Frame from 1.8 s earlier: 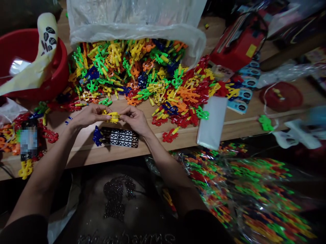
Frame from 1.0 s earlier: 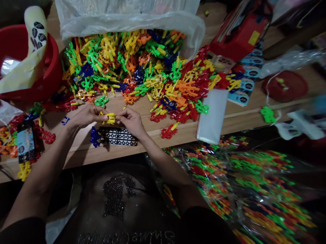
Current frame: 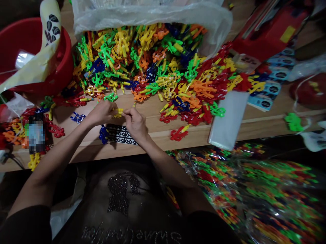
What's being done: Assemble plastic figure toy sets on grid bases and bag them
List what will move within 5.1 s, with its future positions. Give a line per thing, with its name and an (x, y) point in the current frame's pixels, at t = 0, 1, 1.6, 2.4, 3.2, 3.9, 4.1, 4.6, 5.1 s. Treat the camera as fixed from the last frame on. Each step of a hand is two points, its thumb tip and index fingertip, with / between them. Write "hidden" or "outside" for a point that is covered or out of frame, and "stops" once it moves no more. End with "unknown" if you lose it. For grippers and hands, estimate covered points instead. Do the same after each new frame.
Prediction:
yellow plastic figure: (118, 113) (109, 116) (109, 119) (111, 122) (108, 126) stops
green plastic figure: (111, 98) (111, 98) (111, 98) (111, 98) (111, 98) (117, 105) (115, 105) (112, 107) (116, 127)
small yellow plastic peg: (134, 106) (134, 106) (134, 106) (134, 106) (129, 113) (124, 111) (122, 111) (117, 109) hidden
left hand: (116, 113)/(114, 116) (116, 114)/(111, 115) (108, 109)/(112, 106) (107, 129)/(102, 109) (102, 104)/(104, 100) (116, 105)/(113, 103) (117, 107)/(111, 103) (111, 108)/(110, 106) (111, 127)/(114, 111)
right hand: (123, 114)/(122, 117) (119, 114)/(113, 109) (119, 120)/(111, 112) (114, 127)/(107, 122) (135, 111)/(127, 112) (124, 105)/(120, 103) (120, 107)/(116, 104) (118, 110)/(115, 102) (123, 132)/(120, 122)

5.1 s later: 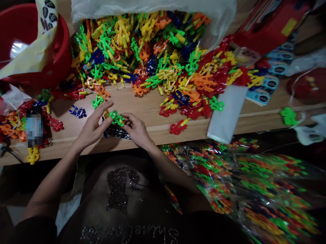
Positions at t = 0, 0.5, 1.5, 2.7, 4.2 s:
green plastic figure: (117, 119) (117, 127) (111, 132) stops
green plastic figure: (97, 102) (97, 102) (97, 102) (99, 99) (108, 104)
orange plastic figure: (140, 89) (140, 89) (139, 88) (143, 98) (143, 98)
left hand: (112, 118)/(115, 103) (110, 117)/(116, 109) (112, 121)/(114, 109) (106, 115)/(108, 111) (114, 111)/(105, 95)
right hand: (123, 125)/(120, 115) (116, 135)/(111, 127) (139, 91)/(138, 93) (124, 113)/(116, 108) (118, 115)/(111, 104)

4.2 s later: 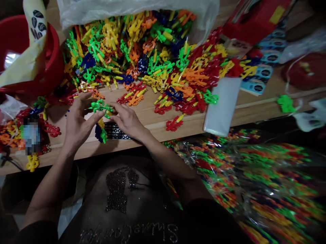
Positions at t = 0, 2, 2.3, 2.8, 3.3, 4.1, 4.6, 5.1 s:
green plastic figure: (100, 107) (92, 104) stops
orange plastic figure: (135, 99) (113, 115) (104, 121) (103, 120) (103, 120) (103, 120) (103, 120) hidden
red plastic figure: (123, 99) (123, 99) (123, 99) (123, 99) (116, 128) (105, 128) stops
dark blue plastic figure: (127, 79) (127, 79) (127, 79) (127, 79) (127, 79) (122, 89) (119, 94) (108, 98)
right hand: (112, 117)/(104, 107) (114, 122)/(106, 118) (106, 126)/(100, 123) (129, 98)/(122, 95) (117, 136)/(109, 131) (128, 88)/(120, 86) (121, 94)/(114, 94) (118, 94)/(116, 97)

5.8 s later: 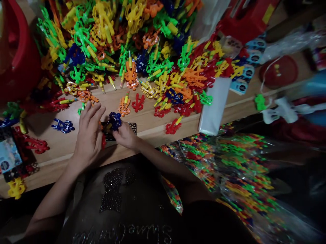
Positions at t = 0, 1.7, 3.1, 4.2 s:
yellow plastic figure: hidden hidden (111, 67) (100, 117)
left hand: (98, 127)/(107, 107) (109, 124)/(111, 114) (116, 126)/(113, 125) (95, 116)/(103, 99)
right hand: (112, 131)/(103, 123) (105, 123)/(96, 122) (110, 138)/(100, 136) (106, 126)/(94, 120)

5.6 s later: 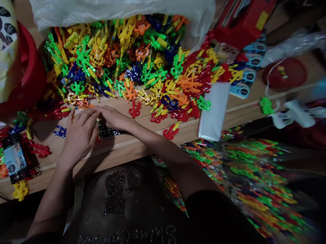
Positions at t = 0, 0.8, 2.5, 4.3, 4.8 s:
dark blue plastic figure: (101, 89) hidden (100, 139) (100, 139) hidden
orange plastic figure: (130, 91) (130, 91) (130, 91) (130, 91) (109, 124)
left hand: (98, 123)/(103, 112) (98, 122)/(103, 109) (102, 123)/(106, 120) (101, 122)/(104, 113) (100, 123)/(107, 107)

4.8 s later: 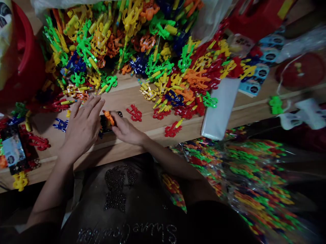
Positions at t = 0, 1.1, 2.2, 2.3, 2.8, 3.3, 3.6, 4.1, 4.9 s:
orange plastic figure: (108, 118) (101, 134) stops
green plastic figure: (110, 83) (115, 94) hidden hidden (100, 127) stops
yellow plastic figure: (148, 91) (148, 91) (148, 91) (144, 92) (120, 96) (110, 91) (101, 107) (102, 113) (103, 119)
small yellow plastic peg: hidden hidden hidden hidden hidden (128, 100) (128, 100) (128, 100) (144, 110)
left hand: (99, 117)/(107, 100) (104, 123)/(106, 112) (104, 116)/(107, 106) (103, 116)/(106, 107) (101, 118)/(107, 107) (99, 115)/(102, 99) (98, 116)/(101, 93) (101, 116)/(107, 108) (135, 124)/(138, 120)
right hand: (113, 126)/(105, 115) (120, 104)/(117, 94) (118, 114)/(107, 109) (131, 101)/(121, 94) (127, 88)/(121, 88) (118, 88)/(114, 88) (110, 117)/(98, 106) (107, 117)/(95, 114) (147, 112)/(149, 100)

